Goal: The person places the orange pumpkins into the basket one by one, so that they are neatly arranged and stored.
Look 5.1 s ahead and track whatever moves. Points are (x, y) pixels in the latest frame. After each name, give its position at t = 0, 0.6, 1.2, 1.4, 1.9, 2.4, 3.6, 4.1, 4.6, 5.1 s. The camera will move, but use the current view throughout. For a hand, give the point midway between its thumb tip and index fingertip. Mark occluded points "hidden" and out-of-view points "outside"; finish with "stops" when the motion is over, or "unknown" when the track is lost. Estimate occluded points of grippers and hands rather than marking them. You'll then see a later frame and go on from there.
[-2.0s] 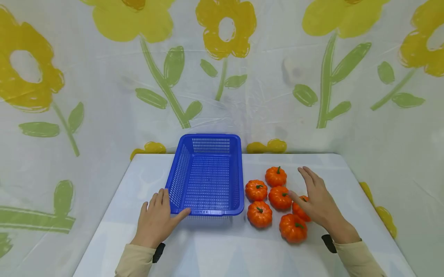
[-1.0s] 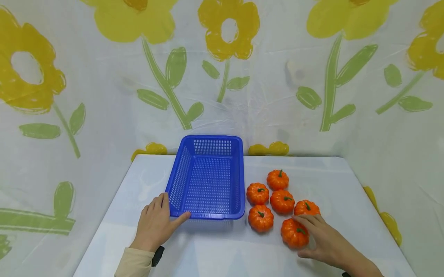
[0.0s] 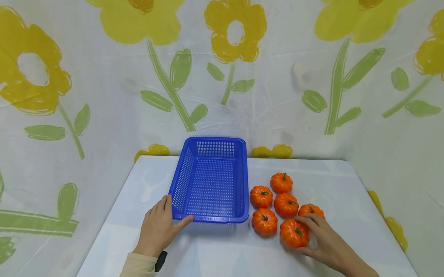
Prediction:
small orange pumpkin: (294, 233) (270, 209) (244, 184) (233, 179) (204, 168) (193, 177) (192, 199) stops
right hand: (294, 236) (272, 211) (245, 185) (233, 180) (202, 168) (190, 177) (190, 199) (189, 193) (192, 185) (210, 182)

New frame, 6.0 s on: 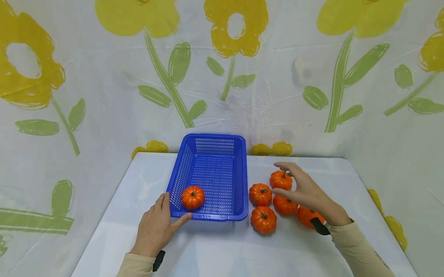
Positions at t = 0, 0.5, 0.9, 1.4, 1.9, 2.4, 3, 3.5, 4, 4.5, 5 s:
small orange pumpkin: (311, 217) (311, 217) (311, 217) (311, 214) (311, 196) (292, 183) (259, 174) (234, 172) (221, 188) (217, 198) (218, 199)
right hand: (273, 178) (299, 192) (307, 209) (309, 213) (311, 196) (292, 184) (259, 174) (232, 174) (217, 189) (212, 200) (211, 199)

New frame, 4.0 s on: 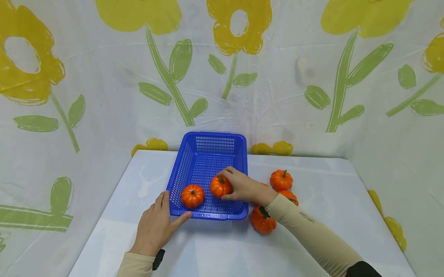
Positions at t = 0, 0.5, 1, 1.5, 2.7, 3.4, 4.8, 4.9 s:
small orange pumpkin: (221, 187) (218, 197) stops
right hand: (217, 189) (212, 199) (212, 198) (220, 189) (266, 212) (263, 222) stops

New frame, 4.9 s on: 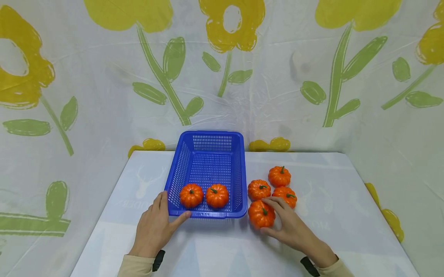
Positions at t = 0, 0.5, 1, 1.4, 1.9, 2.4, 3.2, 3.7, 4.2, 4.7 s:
small orange pumpkin: (262, 214) (263, 195) (254, 178) (241, 171) (222, 158) (204, 158) (197, 170) (196, 173) stops
right hand: (261, 216) (263, 197) (254, 180) (240, 171) (219, 158) (202, 157) (193, 170) (193, 172) (193, 173) (194, 168)

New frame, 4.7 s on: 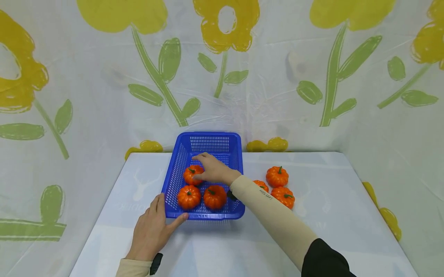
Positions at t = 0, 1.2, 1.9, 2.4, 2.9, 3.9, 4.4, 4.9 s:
small orange pumpkin: (282, 199) (282, 199) (283, 200) (283, 201) (291, 195) (263, 168) (238, 160) (223, 164)
right hand: (190, 169) (281, 184) (283, 197) (283, 199) (293, 193) (265, 167) (238, 159) (221, 162)

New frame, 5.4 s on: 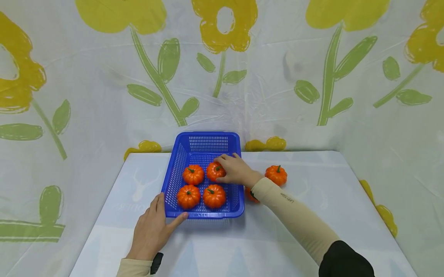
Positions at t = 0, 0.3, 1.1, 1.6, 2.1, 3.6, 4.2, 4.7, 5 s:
small orange pumpkin: (276, 175) (276, 175) (276, 175) (276, 175) (276, 175) (277, 175) (270, 159) (250, 144) (233, 140)
right hand: (213, 172) (215, 175) (216, 166) (236, 158) (273, 160) (277, 175) (271, 160) (250, 145) (234, 140)

